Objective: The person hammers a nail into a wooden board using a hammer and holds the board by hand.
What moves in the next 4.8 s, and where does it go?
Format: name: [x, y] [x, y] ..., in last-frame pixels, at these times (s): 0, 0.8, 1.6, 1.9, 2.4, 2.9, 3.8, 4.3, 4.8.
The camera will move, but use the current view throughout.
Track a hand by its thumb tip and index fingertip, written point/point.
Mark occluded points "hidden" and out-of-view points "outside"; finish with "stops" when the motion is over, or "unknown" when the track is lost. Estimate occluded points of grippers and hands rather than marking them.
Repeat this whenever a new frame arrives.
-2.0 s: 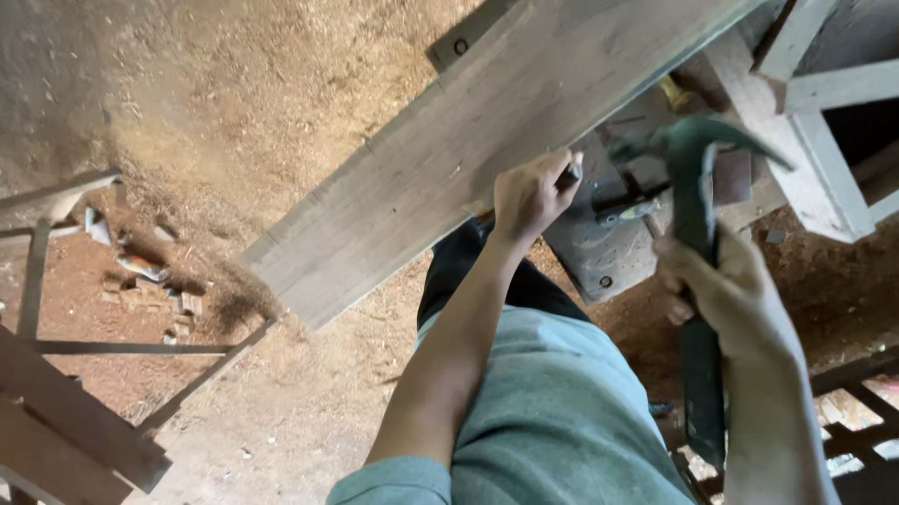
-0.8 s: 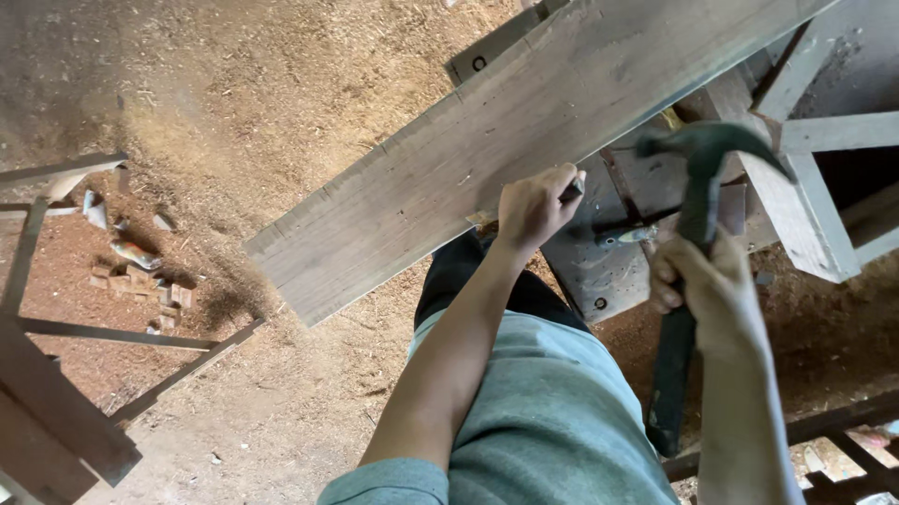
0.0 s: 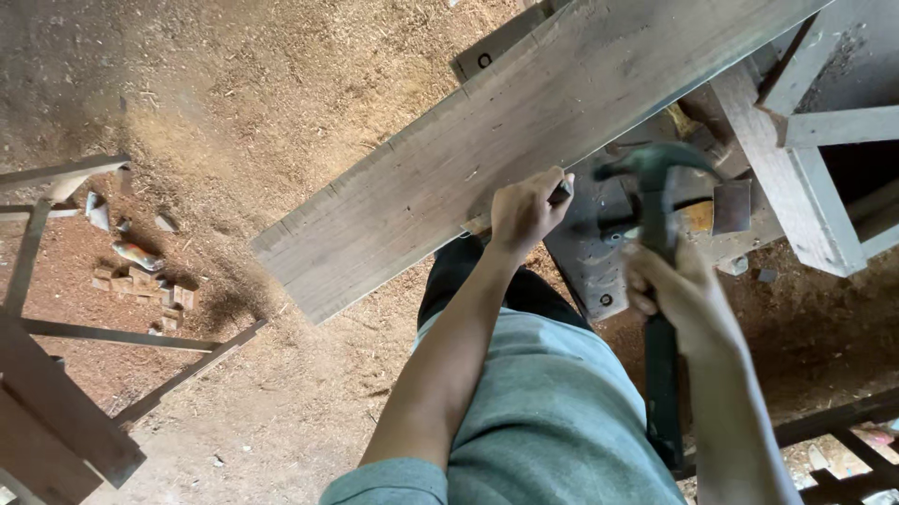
green claw hammer: [657, 262] [690, 291] [629, 265] [649, 252] [646, 249] [643, 242] [710, 292] [804, 213] [785, 198]
dark-handled chisel: [531, 208] [507, 218] [532, 200] [540, 197] [550, 203] [532, 202] [510, 207] [651, 115] [637, 132]
left hand: [570, 181]/[556, 183] [548, 194]/[535, 205] [579, 182]/[565, 183] [577, 187]/[563, 187] [589, 192]/[582, 177] [570, 200]/[563, 188] [542, 189]/[514, 208] [714, 103]/[685, 109] [692, 122]/[671, 125]
right hand: [624, 250]/[636, 254] [651, 284]/[664, 292] [606, 259]/[618, 257] [619, 241]/[632, 245] [616, 227]/[633, 234] [609, 233]/[621, 241] [676, 266]/[688, 282] [771, 202]/[770, 206] [752, 195]/[749, 193]

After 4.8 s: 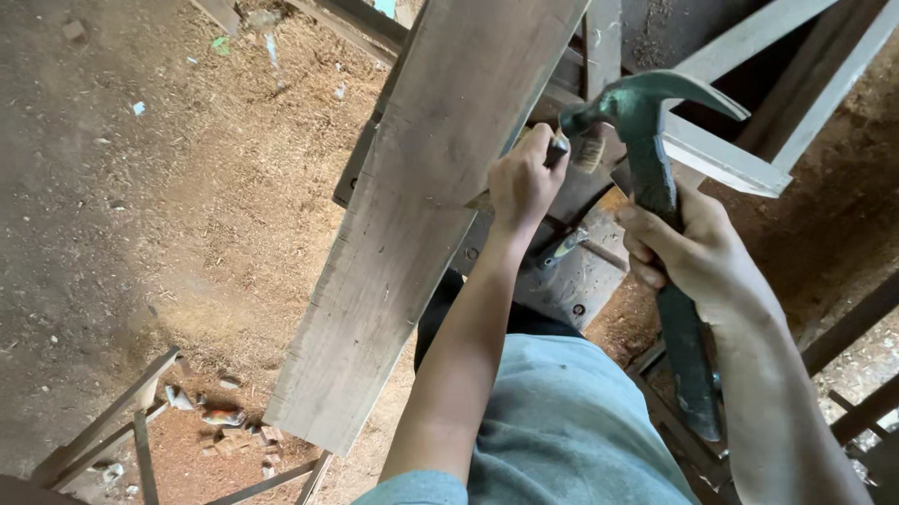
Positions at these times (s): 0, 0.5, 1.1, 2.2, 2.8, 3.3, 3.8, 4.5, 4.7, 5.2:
green claw hammer: [656, 208] [638, 204] [645, 198] [682, 170] [667, 209] [678, 176] [680, 157] [655, 161] [632, 180] [635, 175]
left hand: [565, 138]/[547, 151] [564, 134]/[547, 144] [563, 131]/[543, 151] [566, 124]/[545, 147] [560, 123]/[540, 147] [560, 125]/[540, 147] [562, 120]/[541, 136] [549, 126]/[533, 131] stops
right hand: [623, 221]/[626, 212] [610, 212]/[614, 194] [621, 200]/[628, 200] [641, 179]/[649, 173] [627, 204]/[633, 191] [635, 188]/[648, 184] [641, 159]/[656, 154] [614, 159]/[626, 155] [598, 173]/[610, 167] [594, 174]/[609, 169]

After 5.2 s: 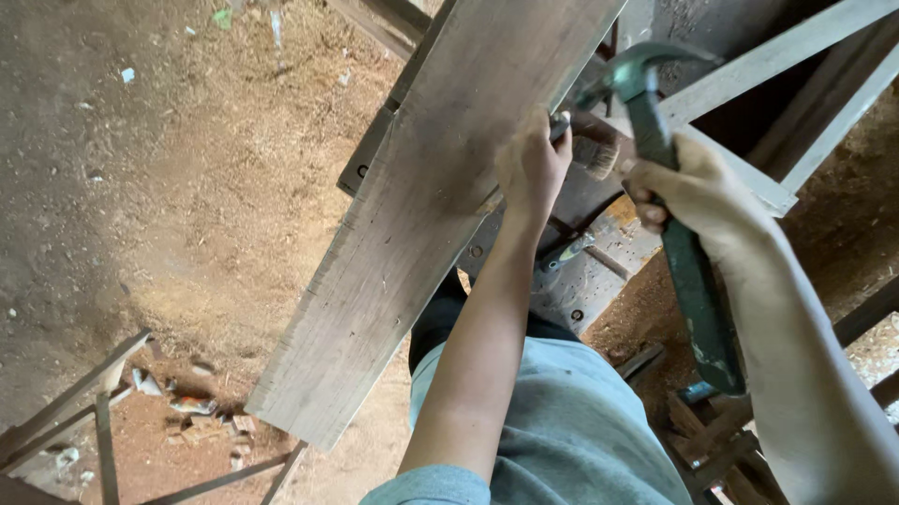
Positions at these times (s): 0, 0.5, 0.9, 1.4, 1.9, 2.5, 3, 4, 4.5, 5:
green claw hammer: [660, 175] [680, 154] [666, 171] [701, 154] [664, 181] [686, 176] [647, 195] [657, 215] [755, 179] [676, 200]
dark-handled chisel: [528, 161] [540, 153] [537, 152] [545, 152] [540, 161] [538, 163] [526, 170] [532, 185] [565, 157] [548, 164]
left hand: [566, 121]/[549, 123] [575, 119]/[559, 119] [580, 118]/[561, 117] [582, 120]/[566, 113] [585, 127]/[570, 124] [578, 134]/[561, 130] [566, 134]/[557, 133] [577, 150]/[565, 151] [618, 127]/[596, 131] [604, 137]/[592, 137]
right hand: [618, 172]/[633, 169] [644, 149]/[656, 152] [644, 177]/[654, 167] [654, 161]/[666, 158] [633, 188]/[638, 179] [646, 180]/[655, 172] [619, 205]/[624, 198] [629, 215]/[636, 199] [712, 187]/[722, 185] [646, 209]/[652, 196]

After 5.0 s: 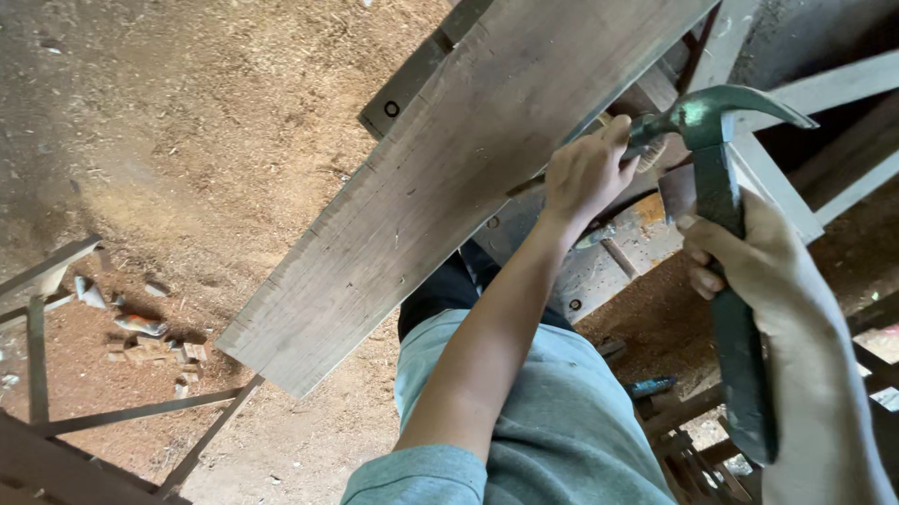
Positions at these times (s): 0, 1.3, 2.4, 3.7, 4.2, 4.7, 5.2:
green claw hammer: [721, 227] [715, 252] [680, 255] [709, 242] [678, 298] [671, 308] [658, 302]
dark-handled chisel: [579, 164] [544, 185] [541, 194] [526, 206] [533, 218] [530, 216] [530, 226]
left hand: [642, 148]/[630, 146] [599, 154]/[577, 169] [592, 171]/[569, 179] [576, 174]/[554, 185] [589, 196]/[575, 196] [583, 202]/[569, 200] [580, 211]/[566, 210]
right hand: [688, 231]/[696, 219] [678, 256]/[688, 252] [656, 259]/[664, 249] [668, 234]/[678, 234] [645, 286]/[656, 283] [635, 303]/[649, 298] [638, 300]/[647, 293]

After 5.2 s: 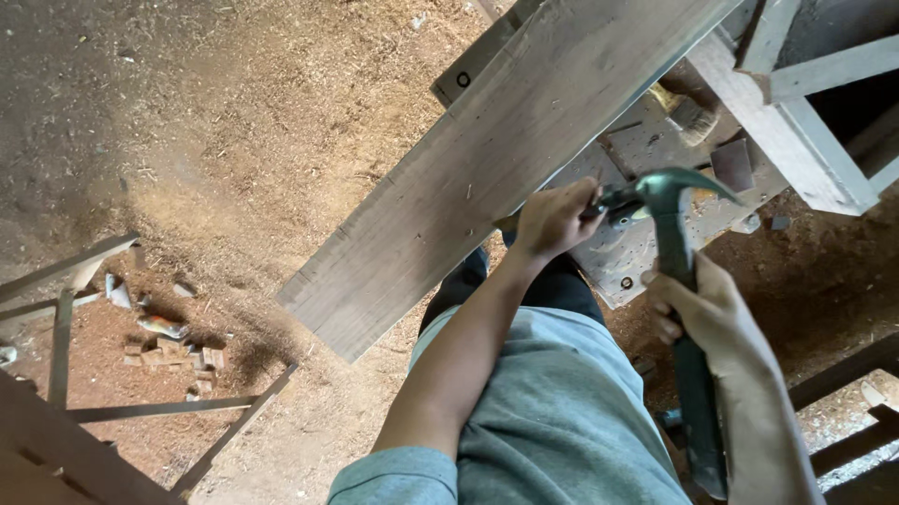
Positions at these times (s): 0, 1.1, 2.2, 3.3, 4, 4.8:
green claw hammer: [678, 288] [692, 275] [718, 266] [691, 249] [700, 237] [679, 224]
dark-handled chisel: [555, 215] [561, 199] [558, 191] [549, 192] [547, 189] [540, 195]
left hand: [605, 202]/[591, 200] [614, 182]/[600, 180] [617, 180]/[599, 178] [595, 166]/[581, 160] [592, 169]/[579, 163] [581, 173]/[567, 171]
right hand: [659, 285]/[668, 280] [669, 275]/[679, 268] [681, 267]/[690, 259] [651, 230]/[668, 229] [653, 223]/[662, 221] [647, 210]/[660, 212]

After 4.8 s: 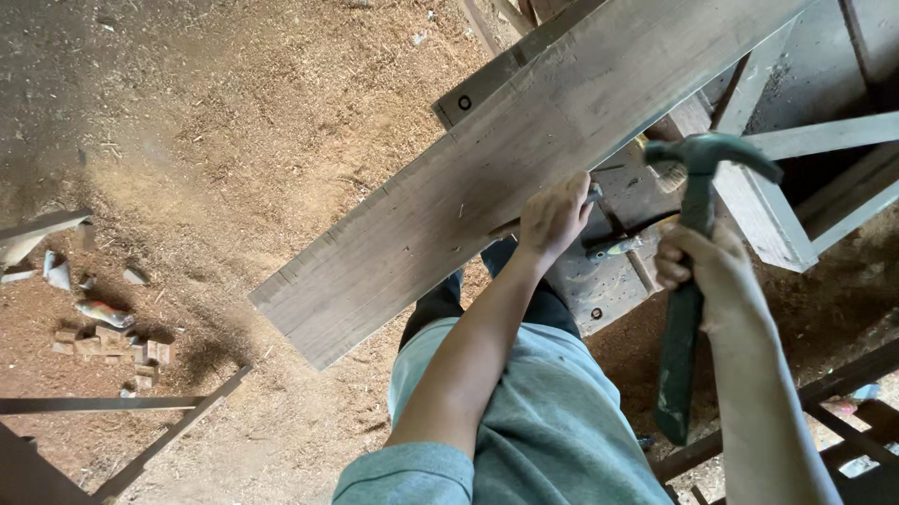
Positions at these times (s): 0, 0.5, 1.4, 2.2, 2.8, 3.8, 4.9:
green claw hammer: [690, 245] [666, 261] [682, 263] [672, 264] [666, 259] [679, 291] [680, 293]
left hand: [590, 193]/[579, 190] [590, 197]/[580, 190] [589, 202]/[577, 197] [585, 201]/[575, 196] [584, 201]/[572, 196] [598, 208]/[586, 206] [604, 212]/[595, 204]
right hand: [662, 230]/[673, 233] [644, 247]/[655, 250] [656, 243]/[666, 249] [647, 250]/[658, 256] [644, 243]/[656, 249] [651, 278]/[658, 274] [655, 278]/[664, 272]

